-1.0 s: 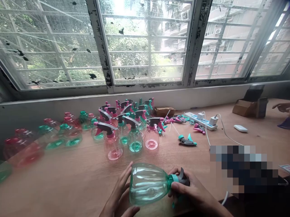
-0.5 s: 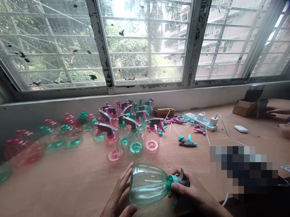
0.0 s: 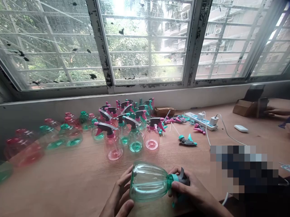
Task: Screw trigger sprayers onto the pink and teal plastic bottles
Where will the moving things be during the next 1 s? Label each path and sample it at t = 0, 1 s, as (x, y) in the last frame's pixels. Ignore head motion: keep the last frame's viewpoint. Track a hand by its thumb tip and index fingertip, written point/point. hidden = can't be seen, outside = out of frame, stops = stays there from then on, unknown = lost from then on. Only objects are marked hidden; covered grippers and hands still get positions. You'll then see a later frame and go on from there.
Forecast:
left hand: (128, 196)/(133, 174) (130, 195)/(132, 182)

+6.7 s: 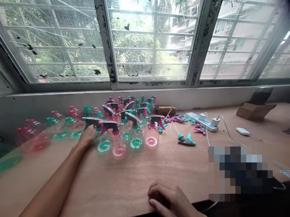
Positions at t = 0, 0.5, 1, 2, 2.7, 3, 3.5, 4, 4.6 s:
teal plastic bottle: hidden hidden (77, 141) (154, 180) (152, 177) (157, 180) (159, 184) (159, 181) (160, 179)
right hand: (153, 204)/(150, 205) (155, 205)/(152, 208) (168, 204)/(154, 181) (165, 178)/(159, 173) (166, 171)/(165, 172) (167, 190)/(160, 195) (167, 196)/(157, 204) (167, 192)/(159, 204) (167, 181)/(161, 203)

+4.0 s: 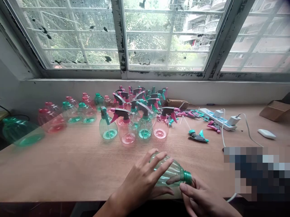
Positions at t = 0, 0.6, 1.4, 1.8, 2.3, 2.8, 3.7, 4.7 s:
teal plastic bottle: (169, 171) (168, 170) (169, 170) (166, 168) (162, 162) (166, 168) (169, 173) (170, 171)
left hand: (174, 194)/(173, 161) (171, 182)/(173, 158) (175, 195)/(173, 156) (166, 191)/(154, 146) (162, 181)/(150, 144) (163, 187)/(155, 148) (175, 205)/(169, 158) (173, 186)/(170, 159)
right hand: (177, 183)/(166, 192) (177, 173)/(168, 191) (184, 178)/(167, 181) (184, 175)/(169, 176) (198, 170)/(191, 179) (194, 206)/(181, 201) (188, 162)/(184, 168) (187, 159)/(182, 165)

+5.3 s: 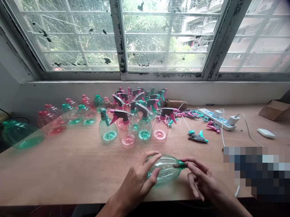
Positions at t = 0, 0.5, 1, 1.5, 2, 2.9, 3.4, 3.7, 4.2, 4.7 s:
teal plastic bottle: (164, 169) (152, 164) (150, 162) (154, 168) (154, 166) (157, 168) (157, 172) stops
gray and teal trigger sprayer: (198, 137) (196, 139) (194, 149) (190, 166) (186, 170) (191, 175) (193, 180) (194, 180) (194, 178) (193, 177)
left hand: (156, 170)/(163, 157) (155, 182)/(147, 150) (152, 179)/(145, 149) (154, 189)/(150, 151) (145, 178)/(148, 151) (149, 180)/(141, 149) (150, 189)/(142, 149) stops
right hand: (189, 163)/(181, 163) (192, 144)/(193, 133) unknown

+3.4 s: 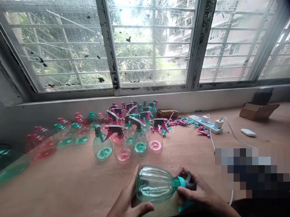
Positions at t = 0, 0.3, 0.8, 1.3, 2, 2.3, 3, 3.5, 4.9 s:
right hand: (178, 189)/(179, 184) (179, 188)/(179, 182) (178, 186)/(178, 179) (178, 183)/(177, 177) (179, 184)/(177, 178) (179, 184)/(179, 181) (179, 184)/(178, 180) stops

